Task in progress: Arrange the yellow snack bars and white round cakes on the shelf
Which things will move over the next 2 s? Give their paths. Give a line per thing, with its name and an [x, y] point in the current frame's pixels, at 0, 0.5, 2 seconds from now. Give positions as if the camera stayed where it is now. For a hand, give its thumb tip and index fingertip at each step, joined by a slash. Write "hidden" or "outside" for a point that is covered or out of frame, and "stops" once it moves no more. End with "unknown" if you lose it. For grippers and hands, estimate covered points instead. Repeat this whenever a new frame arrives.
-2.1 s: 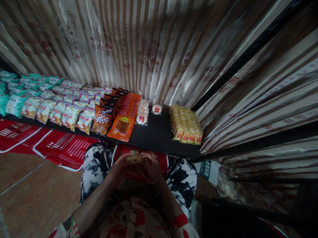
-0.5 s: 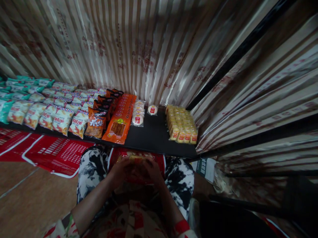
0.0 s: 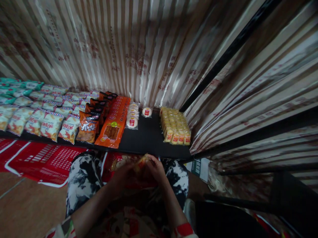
yellow snack bar with red label: [142, 163] [153, 156] [171, 141]
left hand: [135, 165]/[139, 166] [152, 164]/[152, 161] [167, 146]/[167, 145]
right hand: [146, 160]/[144, 156] [156, 154]/[156, 149] [173, 145]/[174, 142]

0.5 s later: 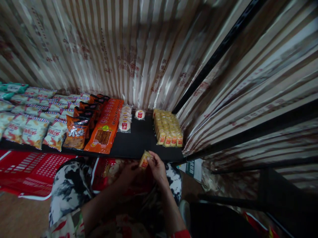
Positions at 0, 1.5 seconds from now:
yellow snack bar with red label: [145, 160] [163, 143]
left hand: [144, 169]/[144, 166] [159, 149]/[160, 147]
right hand: [148, 158]/[148, 152] [166, 148]/[167, 145]

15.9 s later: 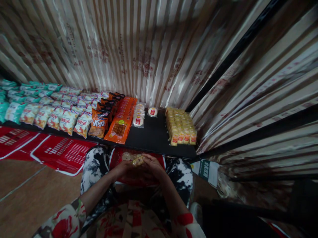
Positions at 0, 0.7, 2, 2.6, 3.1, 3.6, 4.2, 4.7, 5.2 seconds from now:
yellow snack bar with red label: [138, 161] [143, 162] [142, 160] [144, 156] [156, 153] [170, 150] [184, 144] [184, 141] [183, 141]
left hand: [137, 167]/[135, 170] [140, 164]/[138, 164] [139, 157]/[140, 156] [141, 152]/[142, 151] [154, 149]/[155, 147] [168, 146]/[169, 144] [176, 148]/[176, 141] [174, 147]/[174, 139] [173, 148]/[173, 139]
right hand: [142, 158]/[141, 155] [145, 154]/[144, 159] [149, 154]/[145, 161] [150, 155]/[146, 155] [155, 157]/[157, 153] [168, 153]/[172, 150] [182, 147]/[186, 146] [182, 143]/[187, 143] [181, 142]/[186, 141]

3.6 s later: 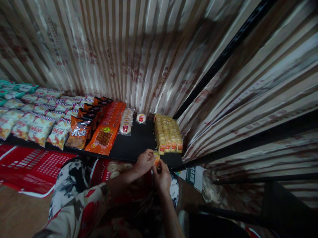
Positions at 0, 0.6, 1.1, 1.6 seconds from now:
yellow snack bar with red label: [157, 160] [171, 153] [171, 150] [170, 149]
left hand: [154, 156]/[155, 154] [162, 158]/[163, 150] [160, 157]/[160, 147] [160, 157]/[160, 148]
right hand: [153, 164]/[158, 159] [168, 156]/[172, 155] [169, 152]/[174, 151] [167, 151]/[172, 150]

